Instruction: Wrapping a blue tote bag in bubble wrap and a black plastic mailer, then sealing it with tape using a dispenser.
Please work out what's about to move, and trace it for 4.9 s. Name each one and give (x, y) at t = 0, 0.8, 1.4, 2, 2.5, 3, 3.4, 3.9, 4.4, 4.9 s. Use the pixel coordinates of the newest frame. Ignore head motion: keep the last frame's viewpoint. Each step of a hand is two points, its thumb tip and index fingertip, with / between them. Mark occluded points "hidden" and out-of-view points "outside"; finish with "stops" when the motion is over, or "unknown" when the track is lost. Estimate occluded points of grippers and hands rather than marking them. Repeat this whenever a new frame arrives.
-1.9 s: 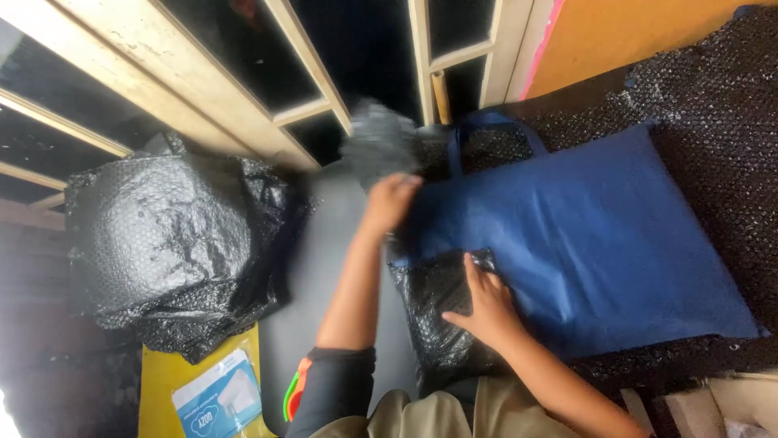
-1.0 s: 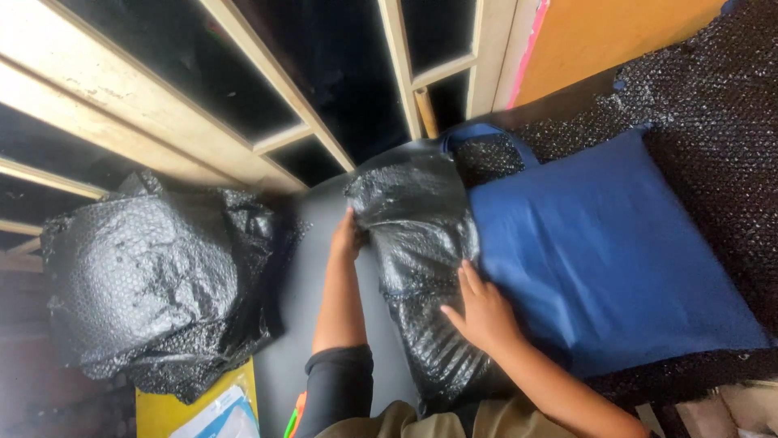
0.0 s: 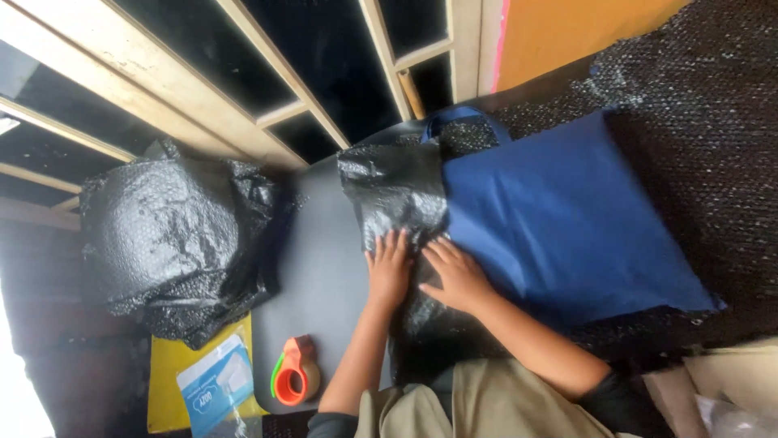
blue tote bag: (565, 221) (564, 218) (593, 209) (596, 210) (596, 210) (563, 214) (552, 206) (470, 111) stops
black bubble wrap sheet: (407, 231) (426, 249) (451, 229) (445, 224) (457, 245) outside outside outside outside (563, 224)
left hand: (411, 263)/(404, 230) (422, 247)/(420, 224) (461, 241)/(460, 218) (477, 273)/(445, 238) (506, 293)/(475, 246) (503, 294)/(472, 246) (508, 284)/(471, 240) (487, 244)/(456, 225) (489, 238)/(437, 206) (451, 234)/(438, 209)
right hand: (423, 289)/(423, 252) (516, 238)/(519, 237) (532, 234)/(536, 233) (470, 240)/(471, 207) (517, 209)/(516, 188) (671, 241)/(671, 232) (658, 221)/(668, 226) outside outside (566, 365)/(580, 346)

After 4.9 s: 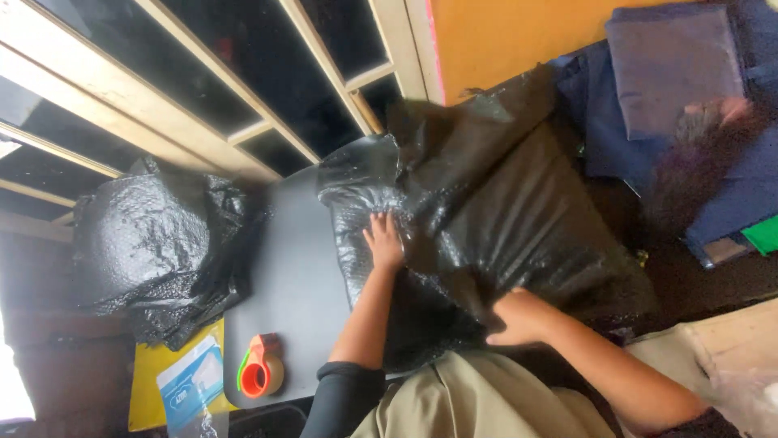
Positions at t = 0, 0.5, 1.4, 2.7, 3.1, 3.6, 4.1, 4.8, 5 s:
black bubble wrap sheet: (492, 219) (481, 231) (467, 229) (482, 218) (485, 222) (482, 220) (486, 224) (501, 200) (501, 200)
orange tape dispenser: (259, 369) (259, 369) (259, 369) (259, 369) (259, 369) (255, 362) (253, 353) (363, 330) (395, 325)
left hand: (402, 234)/(390, 212) (418, 238)/(398, 221) (411, 243)/(402, 240) (355, 220)/(361, 210) (280, 284)/(276, 276) (277, 371)/(230, 365) (271, 361)/(246, 359) (367, 371)/(353, 310) (403, 372)/(371, 307)
right hand: (488, 344)/(505, 327) (435, 347)/(430, 345) (513, 133)/(523, 119) (414, 237)/(396, 217) (416, 235)/(390, 213) (436, 261)/(432, 232) (443, 268)/(452, 243) (473, 255)/(478, 247) (414, 291)/(427, 281)

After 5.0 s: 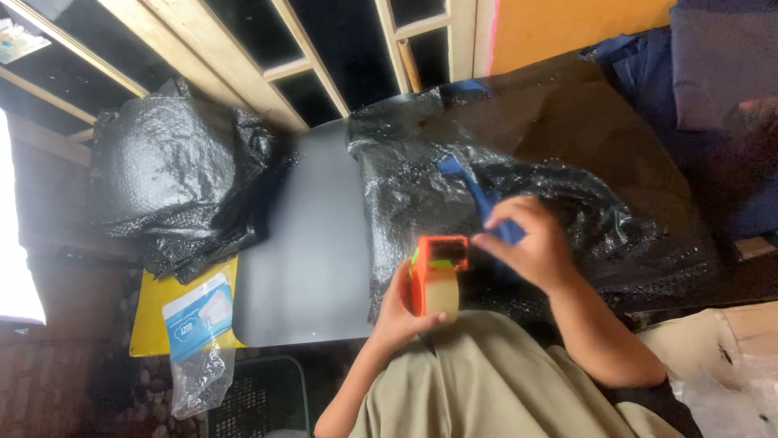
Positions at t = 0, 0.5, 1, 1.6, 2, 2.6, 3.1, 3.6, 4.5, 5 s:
orange tape dispenser: (438, 276) (438, 277) (425, 276) (415, 287) (396, 291) (362, 310) (342, 315) (331, 321) (283, 279) (286, 280)
clear tape strip: hidden hidden hidden hidden hidden hidden (373, 269) (394, 258) (413, 213) (475, 175)
left hand: (445, 321)/(413, 256) (453, 316)/(412, 257) (442, 308)/(394, 264) (424, 299)/(423, 282) (407, 303)/(407, 298) (370, 359)/(376, 313) (326, 351)/(339, 336) (307, 352)/(318, 347) (309, 288)/(293, 295) (391, 219)/(380, 195)
right hand: (475, 239)/(489, 230) (449, 257)/(455, 240) (436, 258)/(439, 258) (431, 270)/(438, 270) (399, 289)/(413, 283) (370, 290)/(379, 295) (391, 247)/(407, 253) (415, 232)/(425, 233) (412, 226)/(422, 223) (494, 187)/(499, 176)

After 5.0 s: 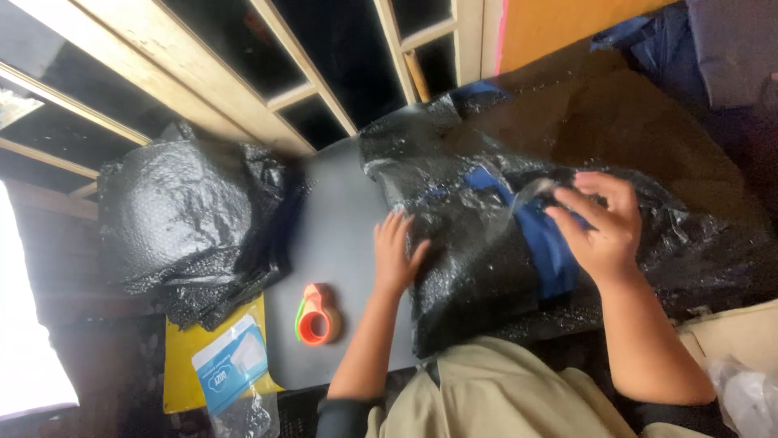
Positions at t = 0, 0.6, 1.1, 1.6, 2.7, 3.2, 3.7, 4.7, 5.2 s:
black bubble wrap sheet: (559, 183) (555, 182) (546, 176) (546, 174) (548, 184) (564, 175) (565, 179) (567, 190) (565, 197)
clear tape strip: (530, 195) (562, 181) (472, 190) (434, 192) (429, 197) hidden hidden hidden hidden
left hand: (427, 242)/(411, 218) (464, 185)/(460, 178) (424, 178)/(434, 162) (410, 207)/(409, 205) (402, 201)/(388, 204) (419, 209)/(408, 198) (512, 294)/(496, 230) (469, 202)/(469, 188) (455, 200)/(454, 184)
right hand: (552, 205)/(561, 195) (572, 188)/(580, 181) (476, 173)/(479, 171) (456, 176)/(462, 174) (458, 191)/(454, 185) (535, 180)/(539, 152) (528, 202)/(530, 191) (473, 242)/(474, 233) (489, 263)/(473, 242)

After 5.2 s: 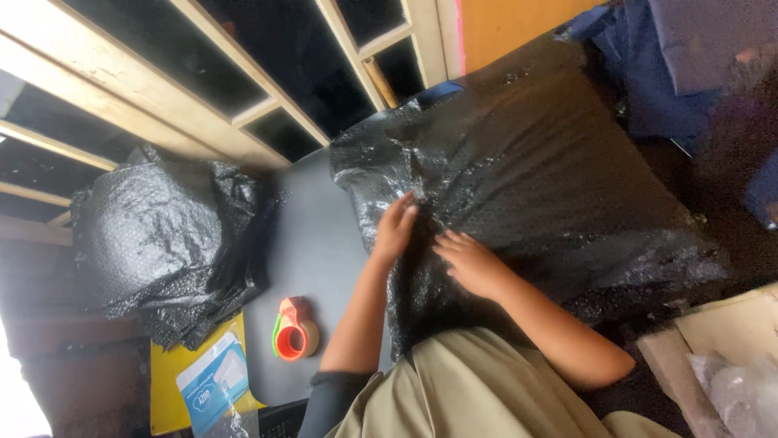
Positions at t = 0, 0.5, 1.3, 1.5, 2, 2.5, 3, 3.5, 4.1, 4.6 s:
orange tape dispenser: (294, 331) (292, 325) (397, 302) (406, 302) (396, 297) (397, 303) (409, 318) (398, 337) (321, 315) (323, 321)
clear tape strip: hidden hidden hidden hidden hidden hidden (428, 264) (426, 286) (458, 170) (436, 169)
left hand: (414, 209)/(413, 192) (322, 330)/(267, 331) (418, 339)/(375, 290) (429, 337)/(384, 291) (416, 322)/(398, 310) (405, 322)/(404, 326) (417, 347)/(403, 354) (397, 375)/(396, 370) (349, 320)/(334, 324) (428, 252)/(423, 221)
right hand: (450, 270)/(434, 250) (453, 274)/(436, 250) (411, 270)/(418, 252) (411, 285)/(412, 256) (410, 276)/(415, 277) (406, 284)/(421, 282) (432, 247)/(450, 249) (431, 278)/(443, 280) (456, 177)/(475, 171) (438, 169)/(453, 171)

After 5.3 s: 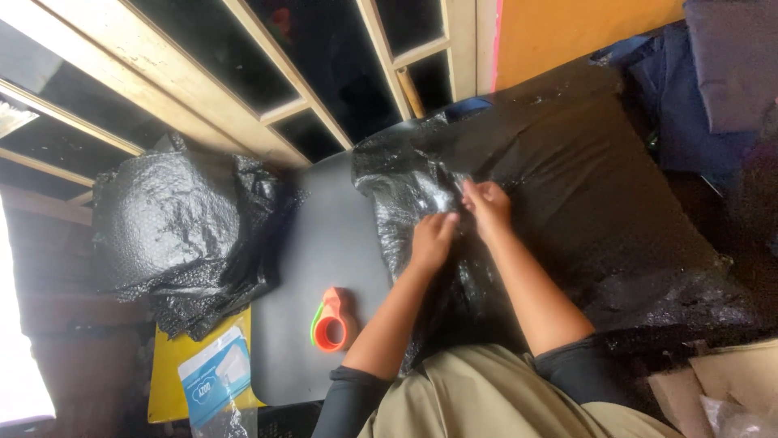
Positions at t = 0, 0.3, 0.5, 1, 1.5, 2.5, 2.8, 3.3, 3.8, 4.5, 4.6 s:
black bubble wrap sheet: (535, 219) (536, 218) (535, 221) (534, 223) (531, 224) (530, 217) (532, 220) (527, 218) (456, 207) (448, 197) (450, 200)
clear tape strip: (462, 185) (468, 180) (453, 179) (451, 206) (439, 211) hidden hidden hidden hidden hidden hidden
left hand: (457, 217)/(454, 219) (458, 221)/(448, 226) (447, 227)/(437, 231) (452, 232)/(444, 235) (450, 234)/(443, 234) (466, 241)/(444, 218) (445, 230)/(437, 213) (410, 316)/(402, 301) (353, 270)/(338, 278) (354, 320)/(333, 291) (345, 323)/(323, 295)
right hand: (465, 180)/(473, 188) (471, 175)/(482, 179) (455, 179)/(470, 179) (452, 207)/(467, 202) (438, 213)/(449, 207) (439, 215)/(453, 192) (464, 197)/(464, 183) (697, 222)/(692, 231) (589, 200)/(585, 206) (450, 316)/(440, 305) (445, 305)/(428, 285)

